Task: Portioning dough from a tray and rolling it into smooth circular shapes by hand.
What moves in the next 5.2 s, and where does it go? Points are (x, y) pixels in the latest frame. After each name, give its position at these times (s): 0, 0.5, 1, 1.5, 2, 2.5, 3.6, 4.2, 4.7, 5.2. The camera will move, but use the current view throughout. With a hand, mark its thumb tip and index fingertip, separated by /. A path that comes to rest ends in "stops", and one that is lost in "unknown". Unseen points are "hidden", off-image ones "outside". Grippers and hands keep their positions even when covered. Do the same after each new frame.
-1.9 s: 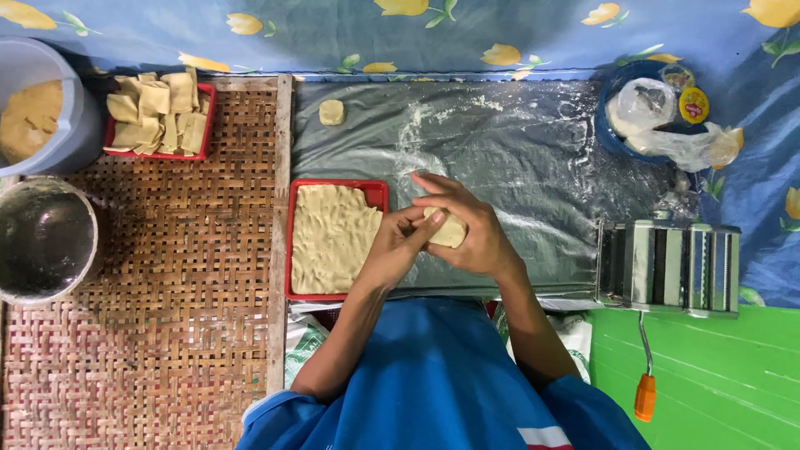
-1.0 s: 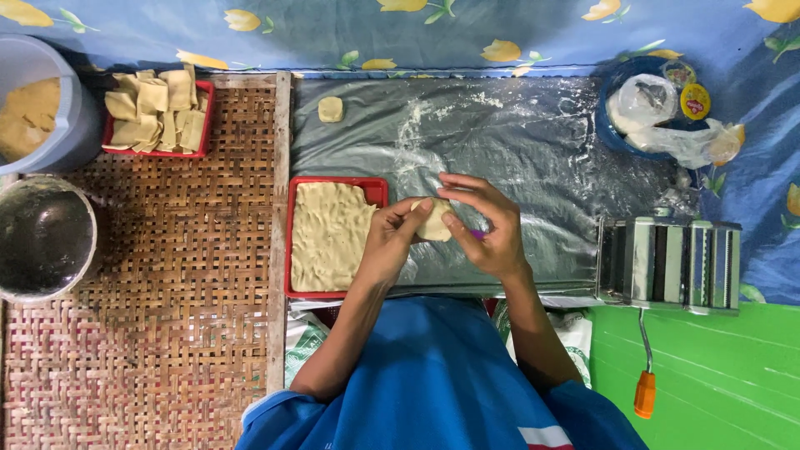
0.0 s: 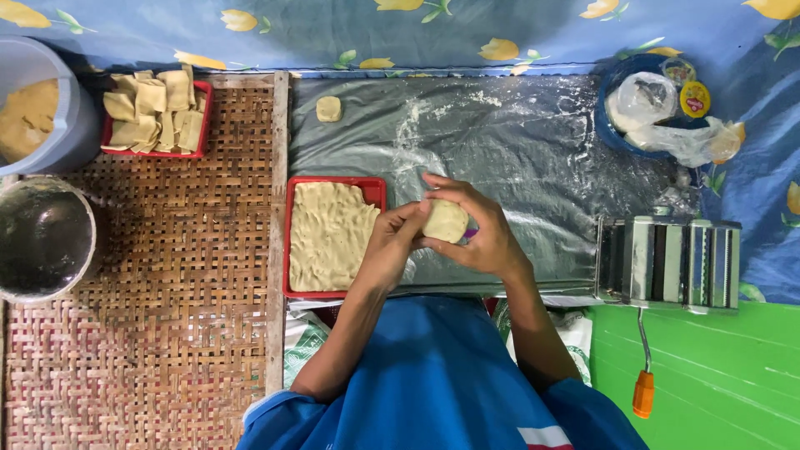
round piece of pale dough: (444, 220) (431, 217) (431, 214) (434, 226) (441, 229) (441, 234) (445, 226) (427, 232) (440, 233) (439, 234)
left hand: (427, 210)/(438, 214) (426, 197)/(434, 203) (453, 233)/(438, 207) (448, 252)/(437, 220) (458, 234)/(450, 211) (458, 230)/(455, 217) (444, 218)/(444, 214) (444, 230)/(440, 223) (451, 236)/(450, 221) (441, 233)/(441, 215)
right hand: (420, 244)/(425, 195) (418, 247)/(426, 181) (428, 240)/(433, 192) (431, 251)/(429, 203) (419, 254)/(417, 201) (421, 252)/(412, 212) (415, 236)/(417, 205) (411, 250)/(410, 205) (413, 255)/(411, 209) (414, 250)/(410, 214)

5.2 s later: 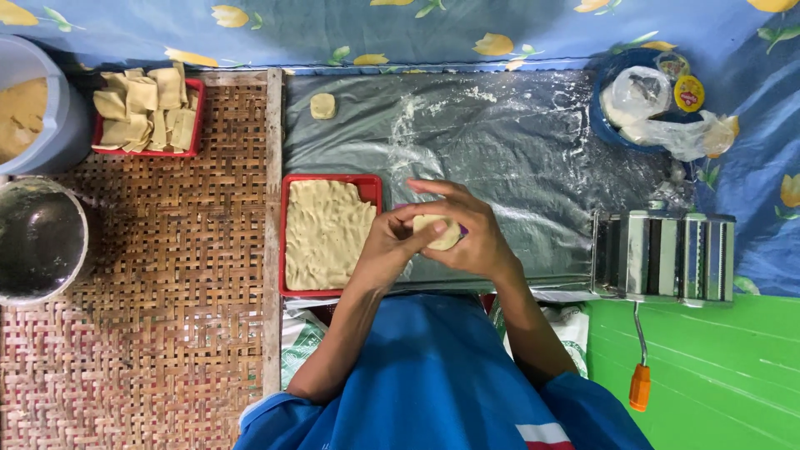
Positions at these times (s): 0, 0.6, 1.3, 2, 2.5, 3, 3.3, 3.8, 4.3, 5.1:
round piece of pale dough: (436, 231) (427, 206) (417, 200) (411, 199) (416, 200) (368, 187) (336, 201) (339, 214) (343, 212) (367, 193)
left hand: (438, 229)/(438, 211) (423, 197)/(423, 189) (412, 195)/(410, 184) (412, 194)/(410, 184) (429, 198)/(420, 188) (379, 185)/(363, 179) (344, 198)/(332, 196) (344, 206)/(336, 207) (348, 205)/(339, 207) (376, 189)/(366, 184)
right hand: (411, 248)/(406, 211) (413, 250)/(438, 165) (405, 232)/(436, 161) (410, 228)/(425, 176) (423, 221)/(432, 177) (412, 195)/(409, 175) (366, 209)/(361, 195) (362, 213)/(360, 211) (369, 198)/(367, 189) (381, 193)/(383, 184)

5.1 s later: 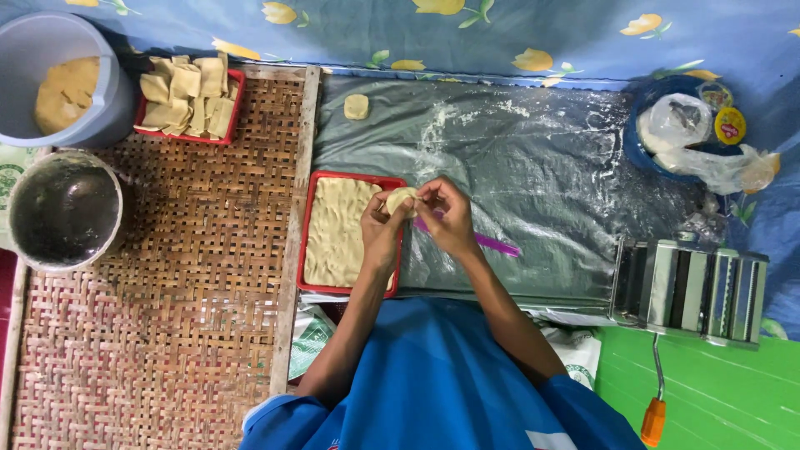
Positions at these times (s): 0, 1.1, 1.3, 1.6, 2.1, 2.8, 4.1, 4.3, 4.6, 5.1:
round piece of pale dough: (401, 201) (416, 208) (412, 203) (425, 211) (439, 230) (423, 212) (435, 213) (435, 215) (439, 217) (430, 212)
left hand: (411, 198)/(401, 193) (421, 201)/(412, 192) (421, 194)/(418, 190) (432, 201)/(428, 199) (453, 216)/(449, 216) (431, 206)/(430, 198) (453, 215)/(449, 211) (450, 214)/(446, 213) (457, 219)/(452, 215) (446, 212)/(442, 211)
right hand: (415, 203)/(418, 194) (423, 200)/(417, 192) (422, 230)/(427, 170) (412, 240)/(426, 173) (416, 246)/(412, 208) (417, 248)/(437, 181) (436, 235)/(447, 194) (437, 241)/(449, 197) (444, 236)/(454, 203) (445, 232)/(456, 218)

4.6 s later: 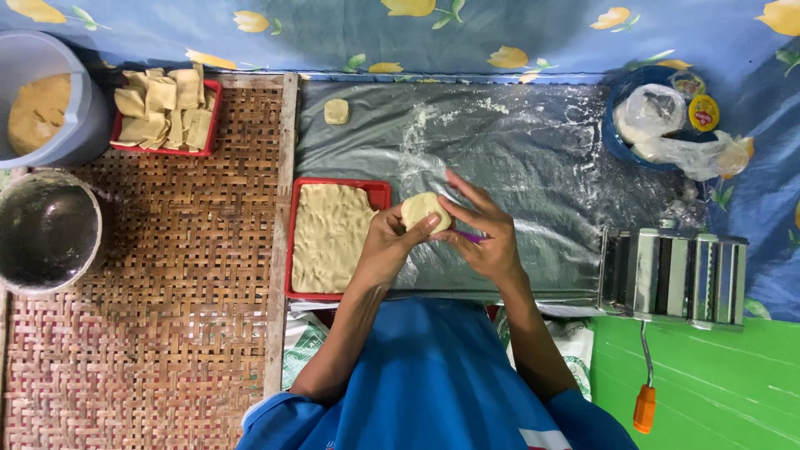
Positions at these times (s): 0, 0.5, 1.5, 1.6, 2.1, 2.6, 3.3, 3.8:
round piece of pale dough: (425, 214) (415, 210) (446, 219) (439, 218) (435, 227) (436, 228) (418, 219) (395, 193)
left hand: (443, 215)/(438, 211) (431, 209)/(428, 208) (445, 225)/(434, 199) (437, 220)/(432, 199) (435, 222)/(432, 196) (428, 222)/(430, 205) (421, 218)/(411, 197) (399, 199)/(390, 183)
right hand: (431, 233)/(439, 199) (432, 229)/(442, 214) (425, 234)/(447, 188) (430, 247)/(443, 192) (450, 227)/(448, 211) (440, 222)/(438, 208) (420, 217)/(417, 199) (405, 212)/(404, 173)

